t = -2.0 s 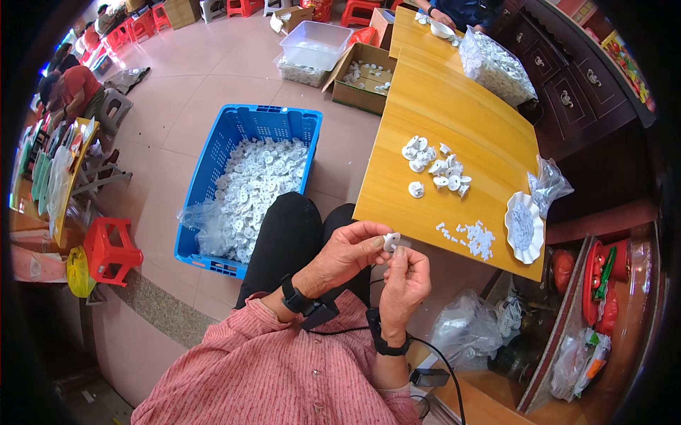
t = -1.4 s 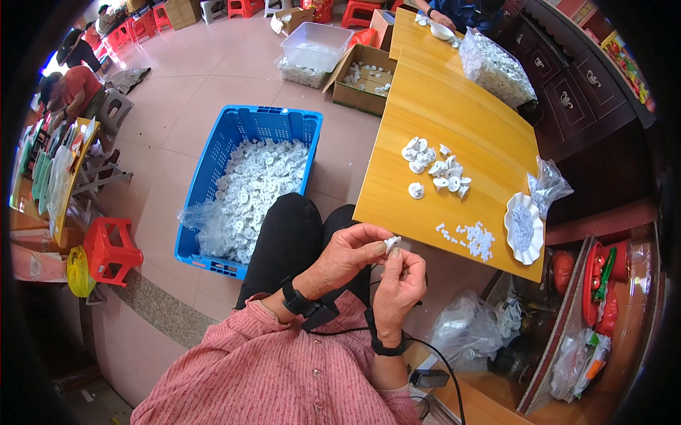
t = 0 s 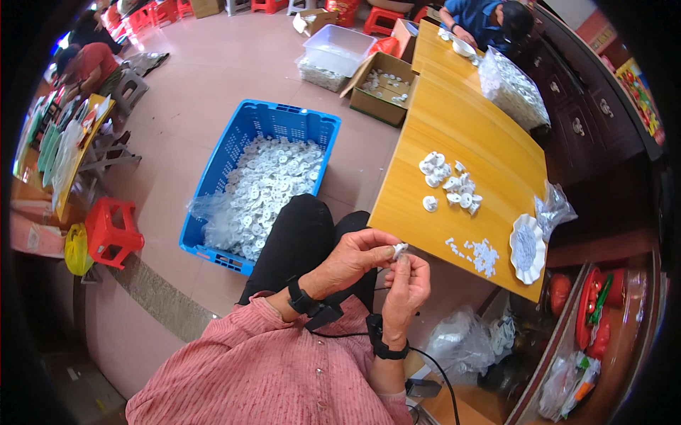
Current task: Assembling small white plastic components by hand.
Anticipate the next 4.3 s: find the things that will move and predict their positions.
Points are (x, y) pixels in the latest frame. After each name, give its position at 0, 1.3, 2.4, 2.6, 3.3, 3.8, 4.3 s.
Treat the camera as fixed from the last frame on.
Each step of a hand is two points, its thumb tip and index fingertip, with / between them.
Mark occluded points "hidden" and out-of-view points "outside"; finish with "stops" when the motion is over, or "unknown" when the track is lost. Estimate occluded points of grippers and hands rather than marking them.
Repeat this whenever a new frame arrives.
left hand: (389, 249)/(397, 241) (366, 210)/(369, 200) (414, 220)/(414, 209) stops
right hand: (403, 257)/(399, 257) (433, 255)/(446, 247) (436, 262)/(443, 256) (439, 258)/(444, 255) (449, 254)/(451, 247) (449, 250)/(450, 244) (451, 249)/(456, 243)

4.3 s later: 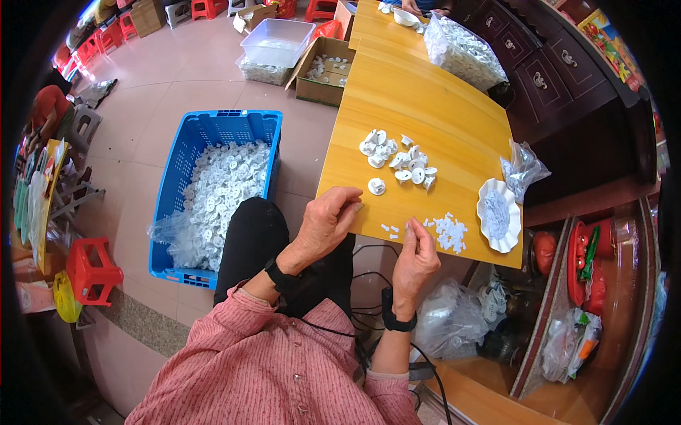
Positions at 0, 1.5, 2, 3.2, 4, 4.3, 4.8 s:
white round plastic component: (377, 186) (377, 186) (377, 186) (377, 186) (377, 186) (378, 190) (370, 204)
left hand: (356, 205)/(357, 193) (357, 207)/(359, 194) (359, 208)/(359, 195) (359, 208)/(359, 195) (378, 199)/(378, 173) (378, 197)/(372, 191) (375, 211)/(369, 198)
right hand: (409, 229)/(414, 222) (404, 239)/(407, 237) (404, 222)/(408, 220) (407, 234)/(412, 231) (396, 244)/(401, 238) (387, 242)/(391, 229) (389, 241)/(392, 239)

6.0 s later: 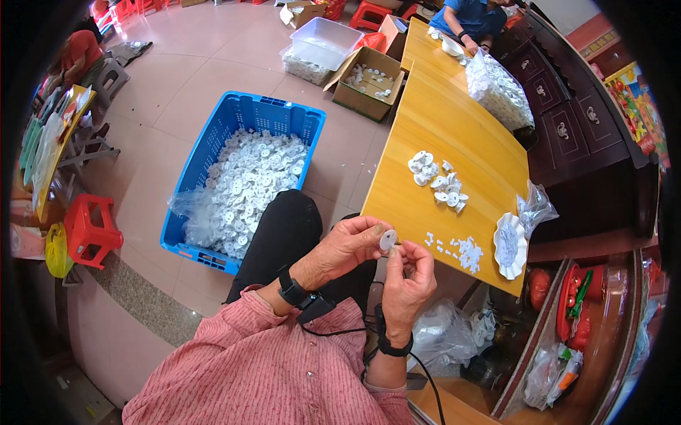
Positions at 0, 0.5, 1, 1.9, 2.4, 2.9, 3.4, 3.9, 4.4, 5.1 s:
white round plastic component: (388, 240) (387, 242) (387, 243) (382, 239) (383, 244) (383, 242) (354, 213) hidden hidden hidden
white round plastic component: hidden hidden hidden hidden hidden hidden hidden (444, 195) (417, 205) (358, 226)
left hand: (376, 227)/(389, 228) (374, 229)/(388, 228) (380, 235)/(388, 232) (372, 227)/(383, 228) (374, 232)/(384, 230) (376, 231)/(385, 231) (339, 202)/(348, 200) (262, 173)/(262, 171) (331, 203)/(337, 200) (356, 225)/(364, 212)
right hand: (393, 250)/(403, 246) (391, 250)/(399, 246) (390, 251)/(398, 245) (388, 249)/(392, 248) (386, 249)/(390, 252) (387, 248)/(388, 250) (418, 235)/(422, 228) (435, 216)/(440, 203) (414, 230)/(420, 212) (406, 255)/(413, 243)

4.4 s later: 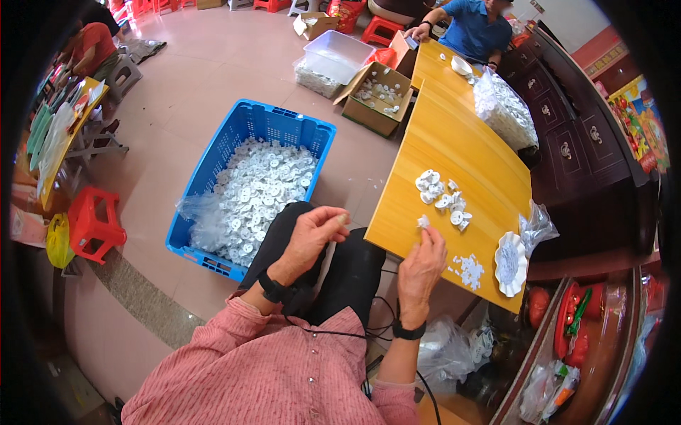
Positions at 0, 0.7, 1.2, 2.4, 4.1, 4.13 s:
white round plastic component: (424, 222) (366, 240) (366, 243) (376, 260) (372, 266) (372, 266)
left hand: (341, 216)/(347, 214) (364, 239)/(372, 226) (364, 242)/(372, 230) (367, 253)/(382, 244) (369, 259)/(378, 256) (369, 259)/(378, 256)
right hand: (419, 246)/(426, 229) (411, 270)/(418, 259) (423, 270)/(431, 261) (386, 265)/(392, 257) (375, 265)/(384, 262) (375, 265)/(383, 262)

